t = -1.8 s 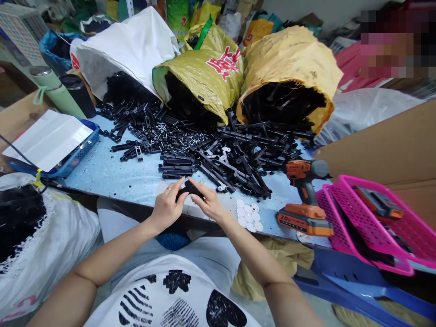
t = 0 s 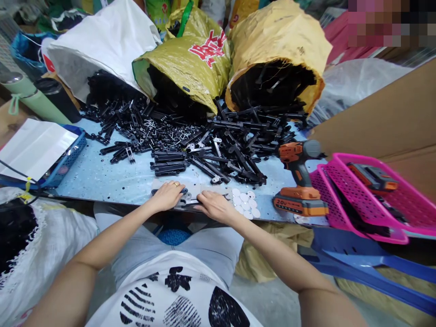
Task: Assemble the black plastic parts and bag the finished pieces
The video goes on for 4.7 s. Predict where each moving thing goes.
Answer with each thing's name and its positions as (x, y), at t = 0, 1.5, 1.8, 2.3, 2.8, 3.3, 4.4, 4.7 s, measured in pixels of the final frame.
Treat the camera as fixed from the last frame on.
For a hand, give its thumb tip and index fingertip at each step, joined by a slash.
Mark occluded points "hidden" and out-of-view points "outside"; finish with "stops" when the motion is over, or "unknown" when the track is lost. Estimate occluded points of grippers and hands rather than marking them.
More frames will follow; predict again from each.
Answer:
black plastic base bar: (174, 192) (172, 189) (172, 189) (172, 191) (177, 192) (180, 191) (197, 245) (179, 176)
long black plastic arm: (199, 201) (195, 196) (195, 196) (195, 196) (193, 197) (196, 198) (209, 246) hidden
left hand: (183, 193)/(185, 188) (148, 153)/(148, 155) (155, 186)/(154, 189) (160, 185)/(159, 182) (181, 199)/(182, 185) (183, 190)/(173, 192) (178, 258)/(198, 221) (183, 183)/(182, 165)
right hand: (197, 207)/(201, 202) (176, 137)/(177, 135) (183, 145)/(180, 142) (191, 184)/(190, 186) (192, 198)/(190, 187) (198, 201)/(211, 199) (177, 215)/(173, 201) (182, 152)/(180, 151)

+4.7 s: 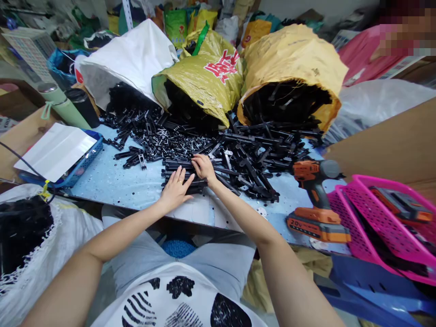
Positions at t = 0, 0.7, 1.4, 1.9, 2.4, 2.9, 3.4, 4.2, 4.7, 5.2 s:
black plastic base bar: (189, 186) (173, 180) stops
black plastic base bar: hidden hidden (190, 198) (200, 200) (196, 198) (191, 195) (181, 204) (176, 205) stops
short black plastic link: hidden hidden (155, 172) (188, 193) (191, 191) (189, 189) hidden hidden hidden hidden
long black plastic arm: hidden hidden hidden hidden hidden hidden (225, 163) (203, 215) (201, 211) (199, 209)
left hand: (191, 194)/(192, 175) (187, 187)/(187, 163) (157, 174)/(153, 167) (188, 196)/(191, 187) (187, 199)/(190, 186) (182, 193)/(187, 182) (181, 203)/(189, 199) (194, 221)/(191, 200) stops
right hand: (193, 162)/(190, 161) (188, 127)/(186, 128) (200, 206)/(198, 196) (203, 195)/(199, 184) unknown

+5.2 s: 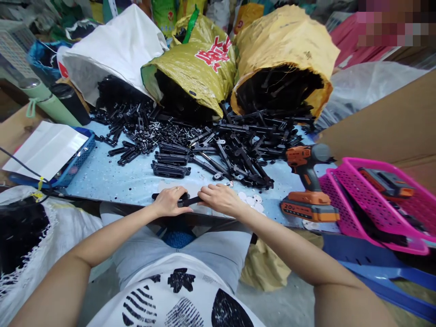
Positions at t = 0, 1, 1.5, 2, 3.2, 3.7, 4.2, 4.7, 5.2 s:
black plastic base bar: (172, 196) (179, 194) (180, 195) (182, 197) (202, 262) (170, 181) (165, 183) stops
long black plastic arm: (196, 200) (204, 201) (204, 201) (200, 204) (220, 264) hidden hidden hidden hidden
black plastic base bar: hidden hidden hidden hidden hidden hidden (187, 123) (206, 133) (196, 190)
short black plastic link: hidden hidden hidden hidden hidden hidden (121, 156) (180, 196) (177, 189)
left hand: (191, 210)/(188, 194) (159, 180)/(161, 180) (165, 192)/(167, 191) (176, 203)/(181, 193) (180, 272)/(205, 239) (175, 187)/(175, 175) (128, 155)/(126, 154) (177, 196)/(176, 197) (179, 193)/(178, 188)
right hand: (199, 203)/(203, 197) (178, 142)/(176, 140) (196, 189)/(198, 191) (197, 199)/(192, 199) (182, 228)/(175, 218) (182, 128)/(182, 125) (188, 118)/(188, 128) (200, 137)/(199, 136) (195, 195)/(192, 184)

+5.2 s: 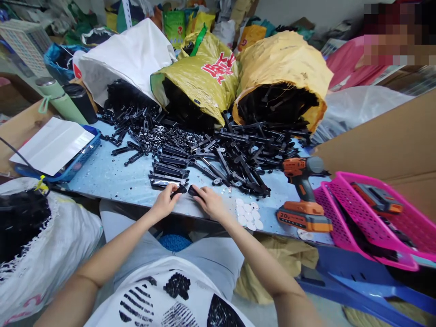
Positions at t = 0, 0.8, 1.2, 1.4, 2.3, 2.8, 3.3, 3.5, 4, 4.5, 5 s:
black plastic base bar: (196, 193) (180, 192) (184, 202) (181, 199) (177, 200) (176, 202) (176, 202) (183, 201) stops
short black plastic link: (177, 191) (176, 191) hidden hidden hidden hidden hidden (173, 210) stops
long black plastic arm: hidden hidden hidden (202, 146) (201, 212) (201, 216) (198, 210) (203, 213) (212, 212) stops
left hand: (179, 194)/(179, 189) (173, 195)/(173, 184) (181, 205)/(190, 196) (184, 200)/(193, 196) (197, 219)/(193, 199) (196, 222)/(193, 201) (198, 219)/(193, 202) (200, 173)/(201, 164) (191, 146)/(190, 146) (168, 189)/(166, 191) (171, 194)/(167, 191)
right hand: (195, 198)/(192, 187) (181, 196)/(179, 182) (197, 138)/(204, 140) (200, 142)/(207, 139) (199, 215)/(205, 211) (199, 218)/(205, 215) (202, 212)/(208, 208) (204, 215)/(209, 210) (209, 148)/(207, 147) (202, 148)/(202, 146) (199, 198)/(203, 199)

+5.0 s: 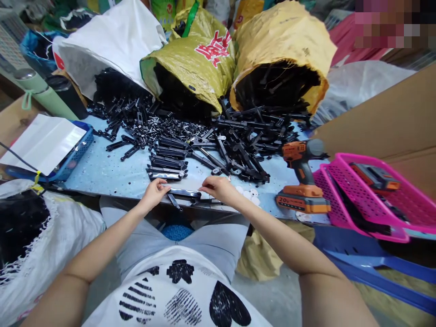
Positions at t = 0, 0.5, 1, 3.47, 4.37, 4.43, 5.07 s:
orange and grey cordless drill: (303, 174) (303, 174) (303, 174) (221, 124) (175, 126) (174, 127) (168, 145)
black plastic base bar: (184, 193) (188, 194) (188, 196) (145, 189) stops
left hand: (171, 186)/(167, 183) (191, 203)/(193, 191) (192, 207)/(193, 192) (193, 161)/(183, 147) (192, 161)/(182, 148) (191, 163)/(181, 150) (187, 180)/(177, 163)
right hand: (200, 188)/(204, 189) (201, 201)/(199, 197) (205, 206)/(208, 195) (203, 135)/(206, 132) (163, 138)/(167, 135) (163, 140)/(167, 137) (158, 160)/(162, 158)

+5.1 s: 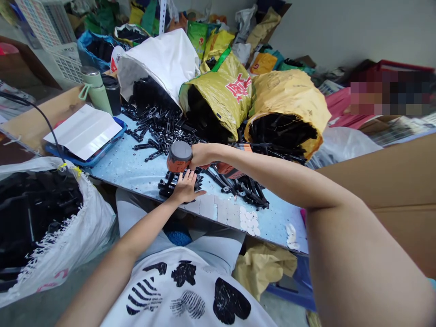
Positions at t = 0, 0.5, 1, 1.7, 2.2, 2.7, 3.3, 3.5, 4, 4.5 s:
orange and grey cordless drill: (203, 159) (198, 168) (210, 168) (237, 150) (235, 159) (230, 169) (234, 182) (227, 187) (315, 218) (310, 217)
left hand: (206, 191)/(196, 174) (205, 191)/(196, 174) (198, 201)/(195, 181) (191, 200)/(190, 182) (191, 200)/(189, 181) (191, 200)/(189, 182) (189, 201)/(188, 183) (188, 202)/(188, 185) (187, 196)/(185, 184) (169, 190)/(164, 188)
right hand: (193, 170)/(195, 168) (188, 180)/(188, 177) (198, 179)/(198, 174) (224, 156)/(225, 154) (224, 166)/(222, 164) (220, 177)/(218, 174) (221, 192)/(217, 187) (217, 198)/(215, 196) (290, 202)/(293, 201) (302, 194)/(313, 196)

